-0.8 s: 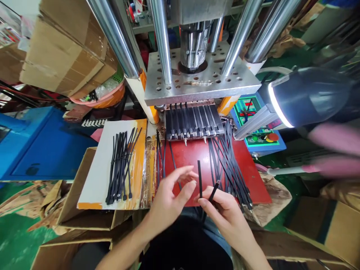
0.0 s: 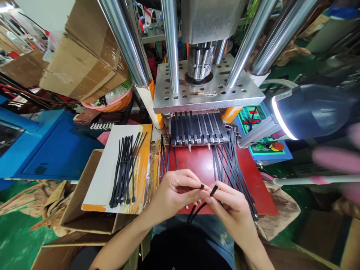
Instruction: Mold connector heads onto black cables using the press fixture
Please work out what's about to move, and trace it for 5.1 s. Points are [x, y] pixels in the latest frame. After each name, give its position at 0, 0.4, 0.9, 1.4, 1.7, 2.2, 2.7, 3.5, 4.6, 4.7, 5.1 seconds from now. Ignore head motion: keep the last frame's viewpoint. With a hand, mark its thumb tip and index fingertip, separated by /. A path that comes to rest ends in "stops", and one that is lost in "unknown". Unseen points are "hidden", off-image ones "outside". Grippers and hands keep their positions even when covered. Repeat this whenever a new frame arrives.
flat black cable with metal plug: [195, 206] [193, 189] [202, 131] [204, 128] [205, 129] hidden hidden hidden hidden hidden hidden
flat black cable with metal plug: [205, 204] [198, 187] [207, 131] [208, 128] [210, 128] hidden hidden hidden hidden hidden hidden
flat black cable with metal plug: [177, 167] [177, 167] [177, 167] [177, 167] [177, 167] [177, 167] [177, 167] [187, 199] [217, 212] [218, 212] [219, 204]
left hand: [215, 194]/[212, 193] [204, 160]/[199, 168] [192, 124]/[193, 120] [201, 149]/[205, 138] [208, 153]/[208, 137] [202, 127]/[201, 118] [194, 132]/[200, 129] [190, 214]/[194, 208] [219, 208]/[230, 222] [221, 220]/[233, 243] [213, 237]/[216, 250]
right hand: [203, 193]/[197, 203] [191, 191]/[197, 204] [201, 127]/[213, 137] [200, 119]/[206, 127] [205, 119]/[207, 123] [210, 120]/[203, 117] [209, 127]/[202, 124] [205, 237]/[210, 248] unknown

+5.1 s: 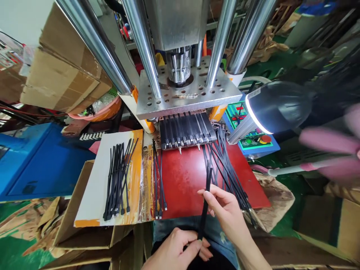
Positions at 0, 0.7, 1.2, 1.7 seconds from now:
flat black cable with metal plug: [205, 206] [194, 202] [194, 200] [200, 130]
flat black cable with metal plug: [206, 204] [207, 197] [200, 199] [205, 128]
left hand: [207, 239]/[213, 252] [201, 182]/[206, 182] [212, 174]/[206, 183] [191, 121]/[191, 122]
right hand: [201, 191]/[194, 199] [208, 198]/[201, 197] [196, 187]/[202, 201] [209, 136]/[218, 145]

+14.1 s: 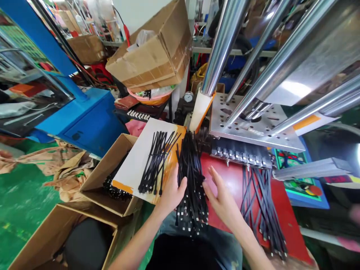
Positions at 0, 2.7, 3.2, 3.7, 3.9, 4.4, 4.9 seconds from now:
small bunch of black cables: hidden outside [159, 163] stops
flat black cable with metal plug: hidden hidden hidden hidden [200, 220] [251, 231] [253, 219]
left hand: [185, 178]/[181, 162] outside [150, 187]/[152, 179] [171, 239]/[177, 224] outside/[197, 250] [259, 265]/outside [270, 236]/[262, 247]
right hand: [203, 181]/[205, 166] outside/[237, 248] [159, 146]/[164, 150] [193, 239]/[191, 243] [199, 247]/[199, 268] [259, 238]/[259, 242] [263, 241]/[259, 258]

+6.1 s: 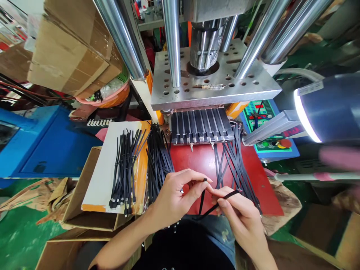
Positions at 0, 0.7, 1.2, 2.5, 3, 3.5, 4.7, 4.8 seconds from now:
flat black cable with metal plug: [202, 201] [185, 174] [178, 133] hidden hidden hidden hidden hidden
flat black cable with metal plug: [217, 205] [189, 174] [182, 132] hidden hidden hidden hidden hidden
flat black cable with metal plug: hidden hidden hidden hidden hidden [172, 171] [187, 202] [197, 194]
left hand: [208, 184]/[213, 186] [187, 144]/[188, 150] [169, 124]/[172, 117] [186, 135]/[181, 121] [178, 112]/[180, 113] [159, 219]/[168, 207] [193, 213]/[206, 218] [207, 216]/[216, 223]
right hand: [215, 198]/[204, 193] [182, 200]/[190, 213] [170, 123]/[184, 130] [190, 119]/[182, 115] [187, 108]/[178, 102] [179, 179]/[178, 183] [217, 218]/[224, 217] [221, 209]/[228, 205]

